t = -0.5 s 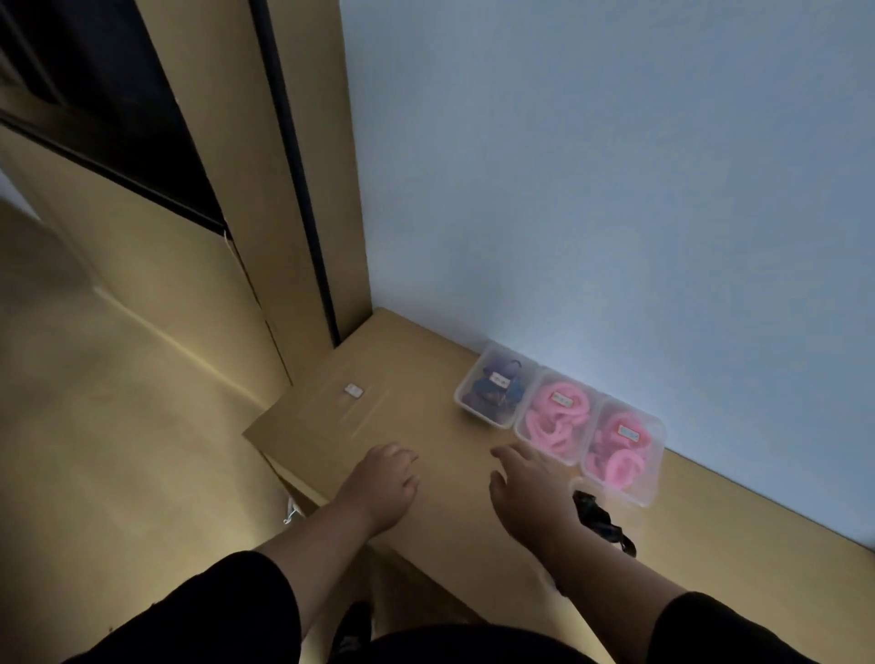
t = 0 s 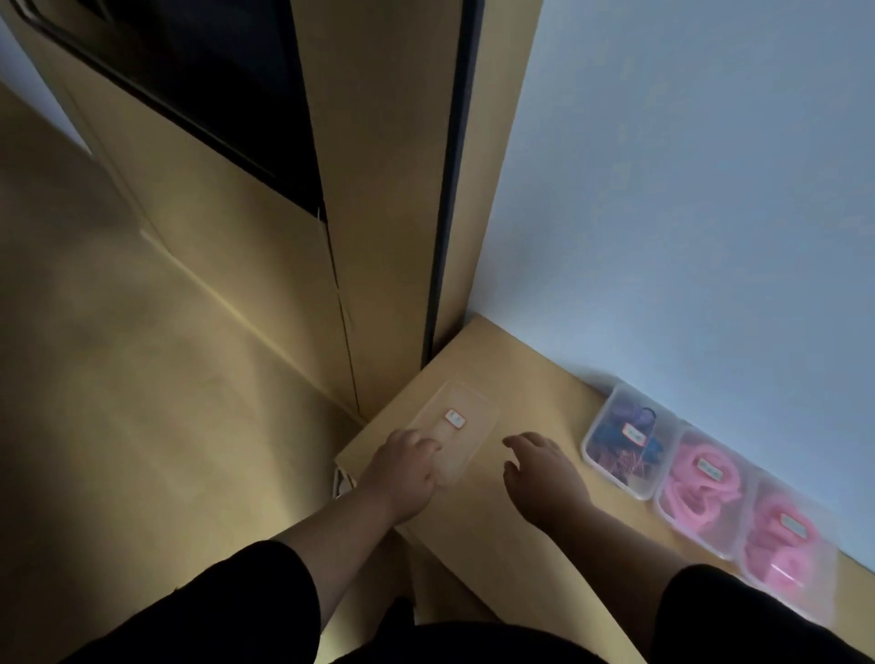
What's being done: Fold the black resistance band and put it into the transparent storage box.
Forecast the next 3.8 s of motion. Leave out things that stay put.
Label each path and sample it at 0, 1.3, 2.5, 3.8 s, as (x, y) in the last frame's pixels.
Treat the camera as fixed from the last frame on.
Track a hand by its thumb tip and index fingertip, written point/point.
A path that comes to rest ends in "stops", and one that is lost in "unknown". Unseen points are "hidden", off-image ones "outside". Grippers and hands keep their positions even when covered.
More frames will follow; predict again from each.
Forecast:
clear plastic lid with red-bordered label: (448, 429) (552, 459) outside outside
left hand: (434, 467)/(437, 437) (510, 482)/(511, 424) outside/(734, 663) outside/(724, 627)
right hand: (507, 457)/(502, 432) (619, 444)/(605, 428) (786, 650)/(799, 605) outside/(737, 621)

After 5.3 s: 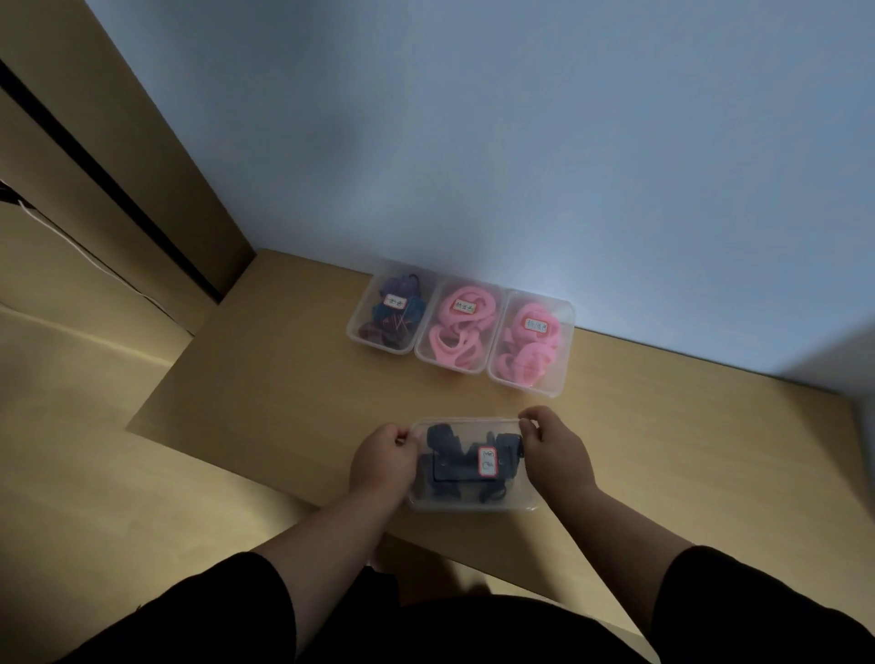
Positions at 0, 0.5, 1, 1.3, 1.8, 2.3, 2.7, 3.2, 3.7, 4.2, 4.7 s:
clear plastic lid with red-bordered label: (473, 463) (471, 461) (469, 460) (471, 463) (476, 466) (471, 473) (462, 469) (468, 466) (394, 433) (264, 356) (278, 303)
transparent storage box with black resistance band: (473, 467) (469, 464) (466, 463) (467, 465) (464, 476) (464, 476) (464, 476) (465, 477) (384, 441) (241, 357) (252, 298)
left hand: (413, 423)/(409, 431) (415, 418)/(415, 432) (429, 408)/(424, 425) (430, 414)/(419, 411) (490, 486)/(479, 411) (485, 496)/(478, 417) (445, 464)/(428, 408) (412, 468)/(402, 482) (358, 471)/(358, 465) (234, 391)/(231, 394) (261, 340)/(262, 347)
right hand: (527, 420)/(522, 424) (528, 425)/(519, 424) (519, 418)/(515, 425) (518, 421)/(514, 431) (503, 427)/(508, 421) (473, 471)/(482, 419) (466, 471)/(484, 412) (515, 458)/(525, 455) (441, 420)/(455, 394) (306, 336)/(323, 319) (311, 299)/(313, 300)

